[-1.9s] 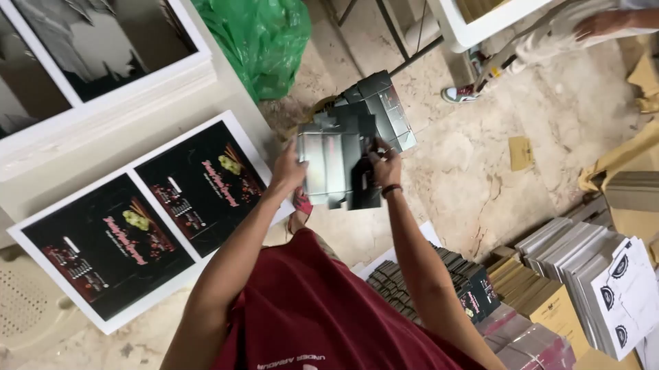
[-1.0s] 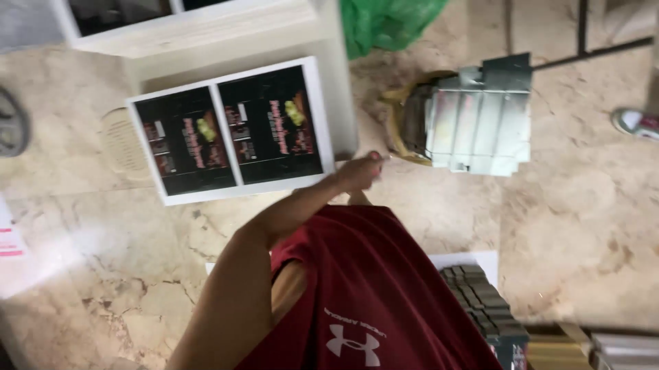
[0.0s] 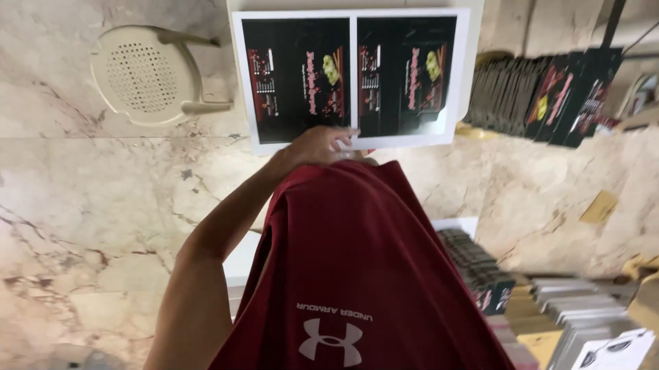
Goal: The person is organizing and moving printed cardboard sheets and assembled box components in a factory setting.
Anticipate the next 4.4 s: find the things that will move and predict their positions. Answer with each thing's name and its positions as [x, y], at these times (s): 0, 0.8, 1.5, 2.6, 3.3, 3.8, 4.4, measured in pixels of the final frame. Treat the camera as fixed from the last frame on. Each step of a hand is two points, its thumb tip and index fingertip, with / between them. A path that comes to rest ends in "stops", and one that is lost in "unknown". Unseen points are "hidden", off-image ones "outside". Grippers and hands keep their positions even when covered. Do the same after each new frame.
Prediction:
white-bordered printed cardboard sheet: [352, 78] [359, 89] [349, 83] [350, 81] [353, 80] [361, 97] [364, 111]
left hand: [352, 157]/[361, 132] [270, 43]/[259, 20] [270, 34]/[262, 19] [264, 31]/[263, 26] [270, 133]/[270, 132] [276, 148]/[276, 149] [353, 131]/[319, 104]
right hand: [559, 130]/[555, 118] [467, 116]/[479, 123] [437, 135]/[447, 131] [438, 131]/[449, 130] [437, 127]/[447, 124] [446, 143]/[449, 139] [441, 134]/[439, 134]

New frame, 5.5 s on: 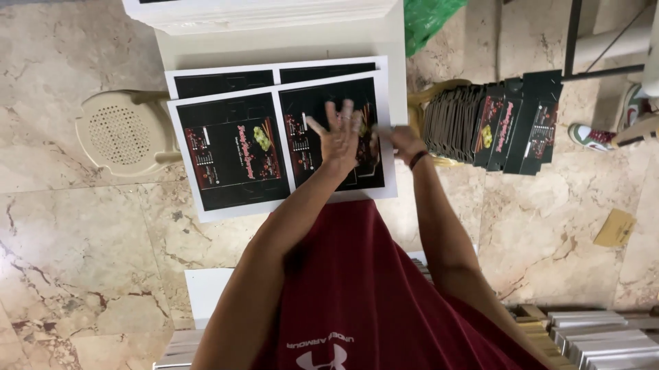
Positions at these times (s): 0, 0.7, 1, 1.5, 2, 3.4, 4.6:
white-bordered printed cardboard sheet: [283, 144] [281, 147] [283, 145] [291, 140] [288, 137] [291, 131] [292, 146]
left hand: [345, 155]/[356, 114] [347, 162]/[364, 127] [348, 160]/[365, 128] [315, 156]/[353, 144] [311, 170]/[359, 143] [342, 162]/[372, 132] [227, 108]/[227, 74]
right hand: [366, 125]/[381, 134] [341, 88]/[361, 98] [350, 88]/[355, 108] [352, 192]/[347, 197] [297, 195]/[287, 195] [345, 170]/[341, 174] [238, 198]/[243, 196]

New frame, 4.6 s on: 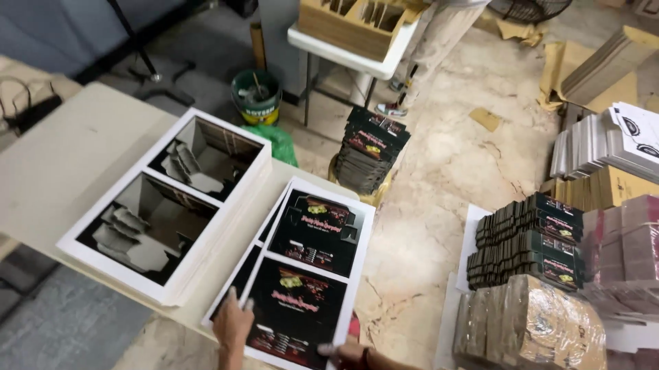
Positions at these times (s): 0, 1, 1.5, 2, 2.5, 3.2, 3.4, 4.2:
left hand: [251, 297]/[231, 283] [311, 315]/[289, 285] [324, 316]/[297, 285] [310, 328]/[331, 303] [321, 329]/[322, 291] [313, 312]/[310, 276] [326, 312]/[310, 275] [324, 309]/[310, 274]
right hand: [320, 342]/[321, 343] [337, 317]/[340, 330] [324, 328]/[327, 331] [326, 316]/[330, 313] [328, 316]/[334, 329] [322, 313]/[328, 324] [325, 317]/[336, 321] [319, 314]/[335, 320]

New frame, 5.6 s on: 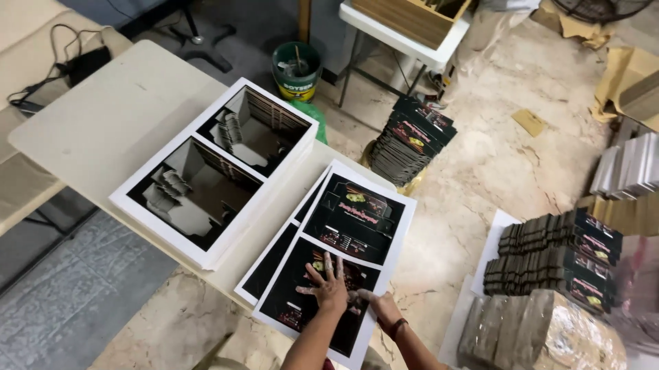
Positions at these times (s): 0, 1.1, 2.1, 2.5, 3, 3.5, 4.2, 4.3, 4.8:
white-bordered printed cardboard sheet: [338, 254] [350, 260] [353, 226] [334, 268] [331, 259] [332, 253] [333, 252] [335, 253] [338, 256]
left hand: [351, 291]/[339, 255] [344, 207]/[324, 196] [297, 272]/[290, 266] [371, 327]/[368, 320] [362, 323]/[366, 322] [394, 222]/[351, 217] [388, 251]/[371, 214] [390, 254]/[373, 216] [382, 251]/[378, 218]
right hand: [358, 289]/[357, 290] [380, 269]/[384, 279] [405, 202]/[392, 185] [348, 216]/[349, 197] [408, 228]/[411, 235] [402, 220]/[409, 227] [386, 244]/[391, 262] [388, 248]/[396, 267] [390, 248]/[393, 265]

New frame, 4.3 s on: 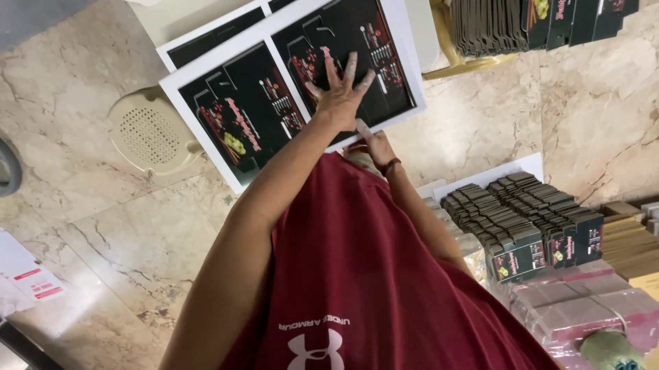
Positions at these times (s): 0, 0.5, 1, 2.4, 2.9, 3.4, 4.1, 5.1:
white-bordered printed cardboard sheet: [291, 84] [293, 89] [298, 86] [307, 77] [296, 78] [284, 74] [295, 83] [295, 83]
black die-cut box blank: hidden hidden hidden hidden [367, 68] [428, 59] outside outside
left hand: [353, 127]/[372, 70] [348, 118]/[375, 77] [340, 108]/[378, 97] [393, 136]/[399, 105] [391, 128]/[400, 111] [381, 132]/[373, 112] [542, 25]/[506, 7] outside
right hand: [356, 119]/[349, 143] [355, 123]/[347, 140] [351, 115]/[352, 129] [425, 104]/[419, 104] [401, 88]/[404, 84] [447, 94]/[450, 89] outside [599, 39]/[565, 60]

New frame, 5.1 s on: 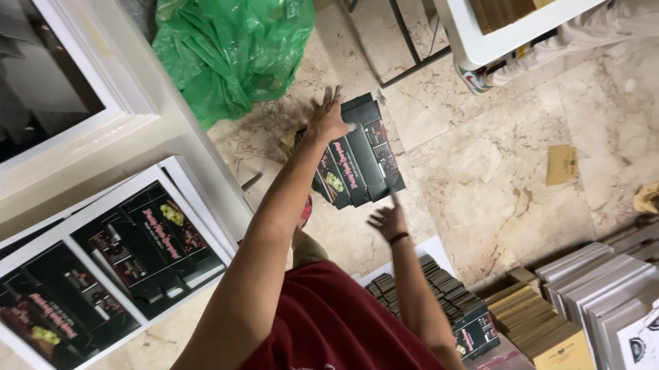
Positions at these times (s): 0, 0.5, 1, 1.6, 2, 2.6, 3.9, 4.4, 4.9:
white-bordered printed cardboard sheet: [103, 277] [103, 277] [129, 258] [109, 284] [109, 272] [125, 267] [114, 281] [139, 253] [141, 264]
left hand: [353, 127]/[340, 94] [331, 144]/[332, 106] [57, 332]/[15, 347] [35, 367]/[23, 339] [135, 309]/[79, 283] [94, 339]/[88, 298] [67, 344]/[46, 315] [75, 336]/[44, 335] [61, 347]/[52, 344]
right hand: [392, 193]/[382, 202] [355, 219]/[359, 216] [235, 274]/[248, 267] [112, 346]/[145, 334] [127, 327]/[147, 329] [147, 315]/[159, 324] [107, 355]/[129, 347] [248, 224]/[258, 217] [239, 224]/[255, 210]

